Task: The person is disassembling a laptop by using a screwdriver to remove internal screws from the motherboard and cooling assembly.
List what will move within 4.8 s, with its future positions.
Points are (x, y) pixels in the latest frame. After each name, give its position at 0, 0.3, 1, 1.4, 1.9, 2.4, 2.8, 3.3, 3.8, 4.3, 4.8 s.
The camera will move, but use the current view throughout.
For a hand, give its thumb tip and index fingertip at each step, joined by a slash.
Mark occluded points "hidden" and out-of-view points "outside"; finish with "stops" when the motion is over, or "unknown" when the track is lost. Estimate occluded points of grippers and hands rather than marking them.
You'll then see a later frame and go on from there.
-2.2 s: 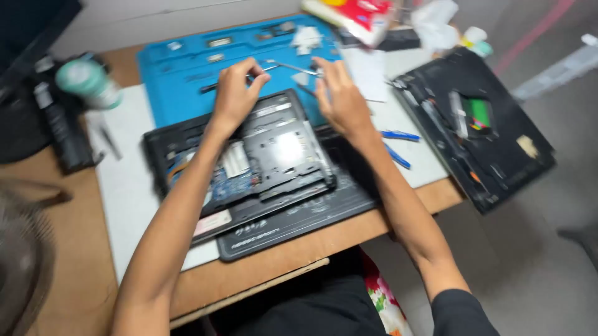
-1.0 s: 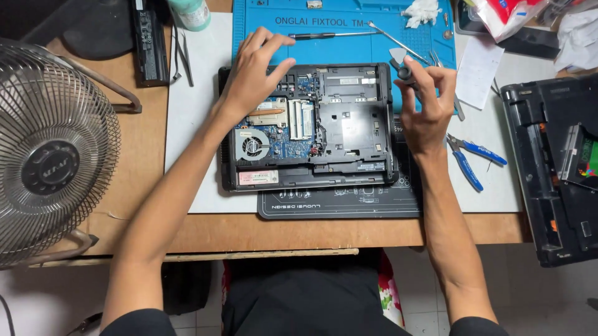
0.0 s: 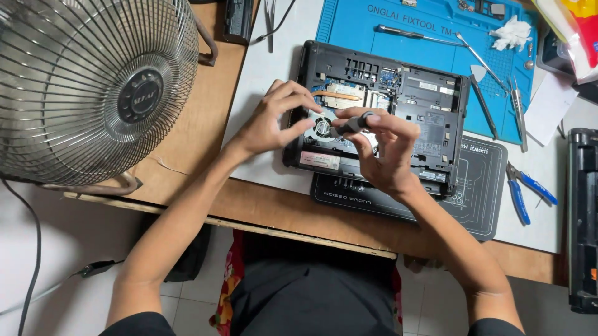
open black laptop with exposed motherboard: (376, 119) (376, 119) (376, 119) (376, 119) (376, 119) (375, 123) (377, 123) (395, 109) (389, 107) (378, 114) (378, 115)
gray and black screwdriver: (353, 124) (377, 110) (364, 121) (366, 123) (389, 106) (402, 99) (397, 122) (387, 135) (378, 133) (366, 119) (368, 125)
left hand: (315, 124)/(320, 113) (326, 114)/(316, 74) (316, 105)/(310, 68) (315, 104)/(311, 68) (314, 105)/(311, 67) (326, 81)/(301, 45) (326, 80)/(311, 50) (333, 75)/(322, 22) (330, 73)/(319, 28) (327, 73)/(308, 38) (327, 81)/(313, 48)
right hand: (347, 133)/(371, 116) (371, 119)/(398, 98) (359, 130)/(377, 114) (353, 133)/(379, 117) (381, 117)/(414, 96) (391, 112)/(431, 92) (391, 131)/(432, 129) (377, 145)/(409, 137) (363, 142)/(395, 132) (363, 130)/(382, 118) (357, 135)/(378, 122)

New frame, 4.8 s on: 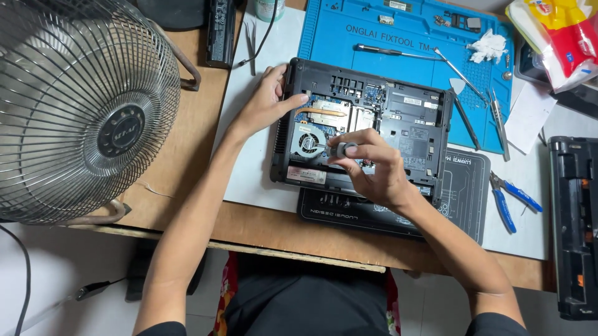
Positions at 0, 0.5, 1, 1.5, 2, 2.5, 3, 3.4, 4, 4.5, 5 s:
open black laptop with exposed motherboard: (361, 131) (368, 125) (371, 122) (363, 128) (362, 130) (360, 133) (365, 135) stops
gray and black screwdriver: (341, 150) (363, 150) (348, 154) (340, 159) (343, 152) (338, 146) (342, 142) (337, 154) (340, 149) (340, 152) (348, 148)
left hand: (307, 102)/(293, 70) (308, 92)/(293, 49) (308, 94)/(293, 46) (308, 94)/(299, 59) (309, 94)/(293, 69) (310, 90)/(293, 68) (315, 97)/(322, 76) (325, 114)/(325, 108) (326, 118)/(329, 107) stops
right hand: (332, 159)/(349, 148) (349, 160)/(383, 151) (339, 165)/(363, 154) (332, 170)/(352, 158) (339, 157)/(364, 149) (339, 150)/(351, 141) (340, 149)/(348, 142) (328, 166)/(346, 152) (335, 160)/(345, 148) (337, 164)/(344, 157) (342, 158)/(359, 148)

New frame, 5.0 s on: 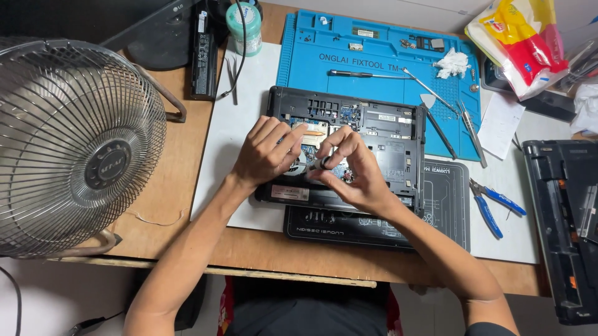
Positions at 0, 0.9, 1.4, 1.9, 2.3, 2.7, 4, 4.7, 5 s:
gray and black screwdriver: (320, 165) (313, 155) (344, 132) (351, 137) (376, 149) (401, 135) (401, 145) (361, 142) (326, 90)
left hand: (299, 137)/(305, 128) (300, 138)/(307, 130) (311, 149)/(309, 137) (304, 141)/(304, 138) (305, 136)/(299, 137) (318, 119)/(311, 121) (330, 40)/(332, 44) (273, 91)/(277, 78) (266, 94)/(274, 79)
right hand: (316, 175)/(330, 165) (311, 173)/(316, 153) (344, 142)/(372, 125) (345, 144)/(379, 136) (370, 152)/(411, 152) (412, 134)/(448, 119) (405, 147)/(423, 134) (363, 143)/(401, 131) (324, 94)/(354, 77)

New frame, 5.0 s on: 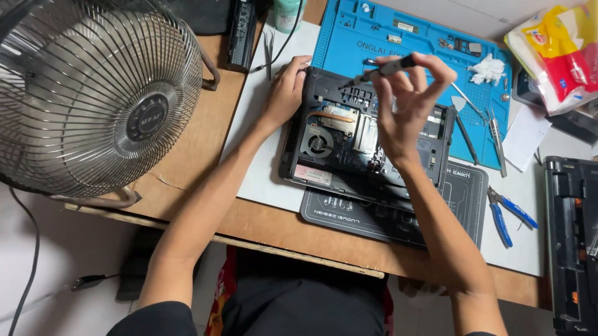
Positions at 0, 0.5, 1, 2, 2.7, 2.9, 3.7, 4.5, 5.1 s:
gray and black screwdriver: (381, 71) (324, 44) (327, 34) (328, 39) (327, 34) (332, 29) (336, 38) (333, 32) (335, 33)
right hand: (375, 75)/(416, 59) (326, 44)/(344, 27) (324, 29)/(343, 9) (322, 40)/(337, 22) (321, 38)/(337, 22) (318, 38)/(339, 16) (324, 40)/(342, 26) (324, 42)/(336, 23) (337, 38)/(344, 19)

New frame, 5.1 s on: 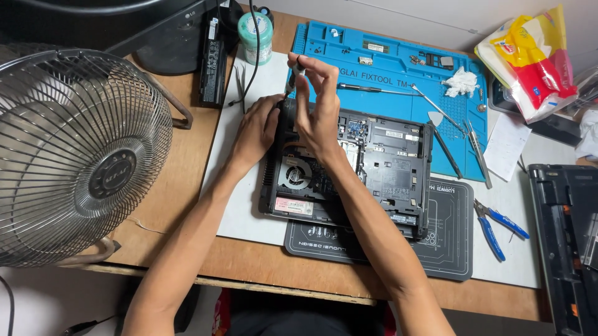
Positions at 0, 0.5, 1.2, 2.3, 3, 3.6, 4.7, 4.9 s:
gray and black screwdriver: (295, 75) (293, 81) (297, 78) (293, 86) (290, 86) (297, 79) stops
right hand: (298, 79)/(302, 62) (287, 83)/(296, 72) (297, 81)/(303, 70) (289, 84)/(300, 80) (287, 85)/(296, 80) (295, 82)/(300, 75) (288, 85)/(298, 80) (293, 84)/(300, 81)

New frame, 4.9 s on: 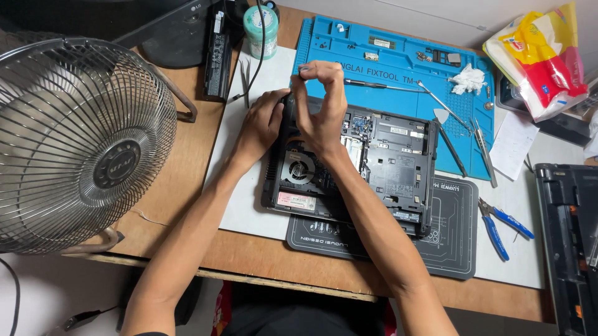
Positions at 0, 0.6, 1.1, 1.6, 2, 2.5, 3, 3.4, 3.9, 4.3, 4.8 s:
gray and black screwdriver: (301, 76) (301, 77) (300, 78) (302, 77) (301, 78) (301, 72) (300, 76) (303, 69) (310, 74) (315, 76) (306, 73)
left hand: (279, 104)/(288, 91) (280, 105)/(288, 91) (279, 105)/(288, 92) (281, 105)/(290, 92) (280, 105)/(289, 91) (279, 102)/(291, 90) (279, 105)/(288, 91) (279, 104)/(288, 90) (279, 103)/(284, 103) stops
right hand: (299, 78)/(306, 76) (294, 79)/(304, 77) (291, 80)/(304, 79) (297, 78)/(306, 78) (292, 79)/(305, 79) (301, 75)/(305, 72) (297, 75)/(306, 71) (306, 74)/(310, 59) (314, 72)/(328, 59) (326, 68)/(340, 57) (313, 70)/(323, 62)

